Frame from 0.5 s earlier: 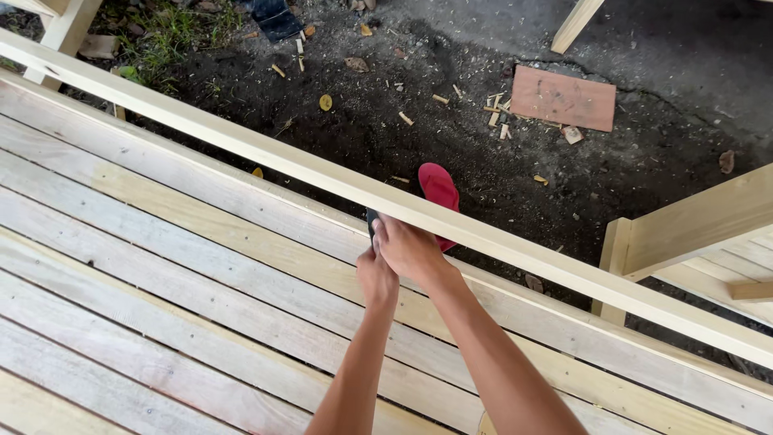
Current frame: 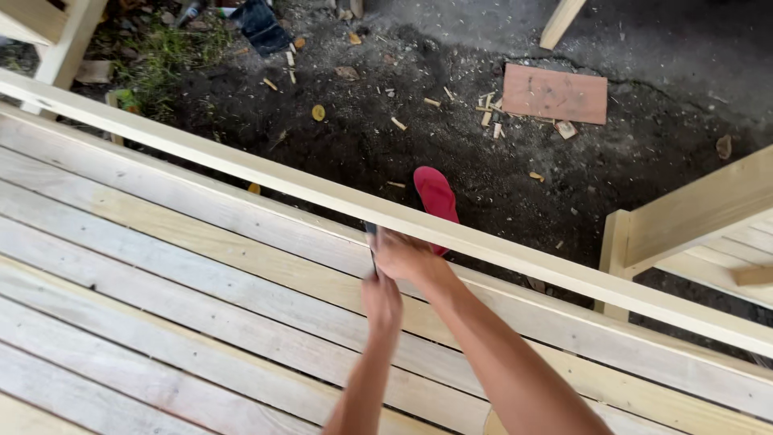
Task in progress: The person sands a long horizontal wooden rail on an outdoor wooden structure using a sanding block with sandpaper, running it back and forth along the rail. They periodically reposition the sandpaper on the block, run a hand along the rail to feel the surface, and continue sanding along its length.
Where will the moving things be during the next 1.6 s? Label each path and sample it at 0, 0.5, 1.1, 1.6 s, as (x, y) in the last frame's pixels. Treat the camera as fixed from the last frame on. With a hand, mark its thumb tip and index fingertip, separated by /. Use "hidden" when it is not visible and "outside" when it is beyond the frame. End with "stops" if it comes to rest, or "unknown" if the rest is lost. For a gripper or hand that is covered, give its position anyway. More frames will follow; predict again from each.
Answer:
black-bladed hand scraper: (372, 237) (374, 240) (324, 312) (280, 374)
left hand: (386, 258)/(393, 280) (382, 263)/(390, 279) (395, 271)/(390, 276) (258, 398)/(250, 402)
right hand: (370, 240)/(384, 237) (363, 245)/(379, 230) (363, 253)/(378, 235) (363, 274)/(379, 240)

